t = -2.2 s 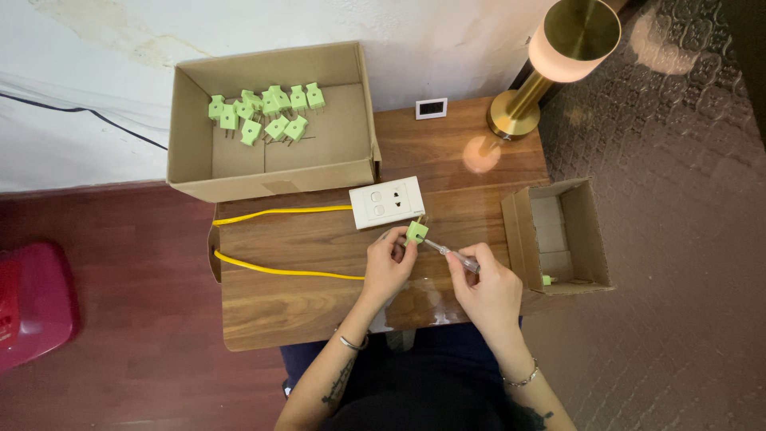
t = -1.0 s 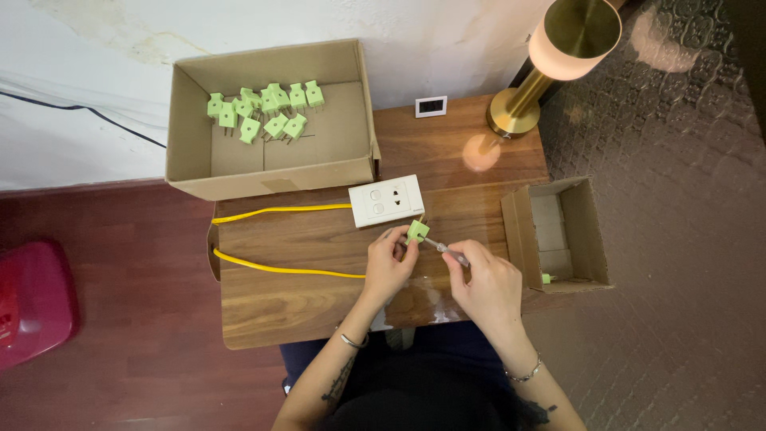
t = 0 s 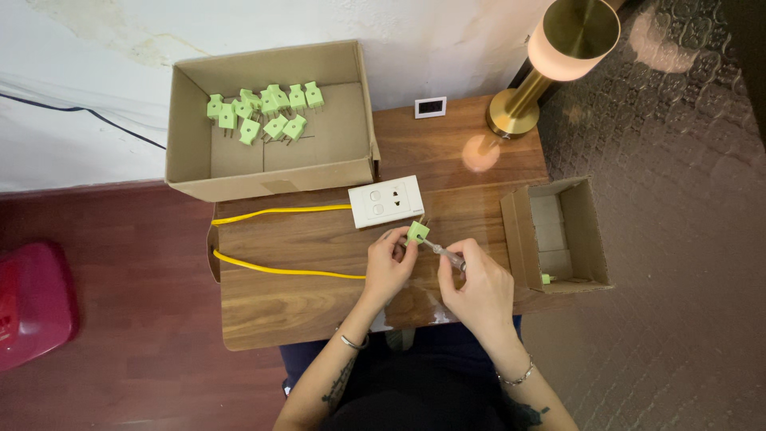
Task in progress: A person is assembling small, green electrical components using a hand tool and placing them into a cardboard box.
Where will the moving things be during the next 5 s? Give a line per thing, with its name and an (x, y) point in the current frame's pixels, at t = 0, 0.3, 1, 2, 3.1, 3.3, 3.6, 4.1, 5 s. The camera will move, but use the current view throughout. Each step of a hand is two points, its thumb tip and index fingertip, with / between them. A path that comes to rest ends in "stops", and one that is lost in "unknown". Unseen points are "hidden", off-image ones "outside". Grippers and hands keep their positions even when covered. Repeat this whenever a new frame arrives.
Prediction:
green plug with yellow cord: (418, 232) (417, 232) (418, 233) (418, 234) (418, 233) (419, 232) (414, 231) (395, 197) (399, 195)
clear-handled screwdriver: (444, 253) (445, 252) (447, 249) (459, 220) (457, 212) stops
left hand: (412, 243)/(414, 232) (411, 243)/(414, 232) (412, 244)/(415, 233) (413, 245)/(416, 234) (412, 244)/(413, 233) (414, 243)/(413, 235) (412, 245)/(408, 236) (383, 232)/(380, 219) (380, 211)/(363, 191)
right hand: (442, 259)/(449, 257) (443, 258)/(448, 256) (445, 254)/(452, 251) (459, 228)/(466, 231) (453, 231)/(457, 230) (434, 244)/(424, 233) (418, 236)/(410, 230) (391, 203)/(386, 192) (390, 202)/(391, 188)

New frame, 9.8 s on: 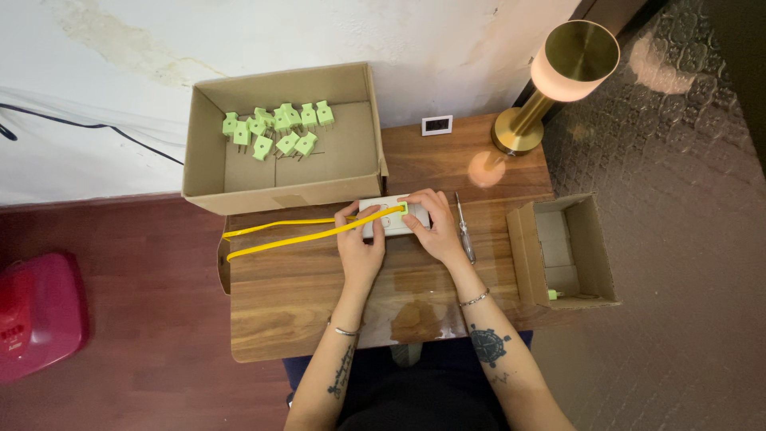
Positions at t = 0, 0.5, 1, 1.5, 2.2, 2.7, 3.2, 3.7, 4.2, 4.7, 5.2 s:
left hand: (376, 219)/(377, 207) (400, 228)/(383, 204) stops

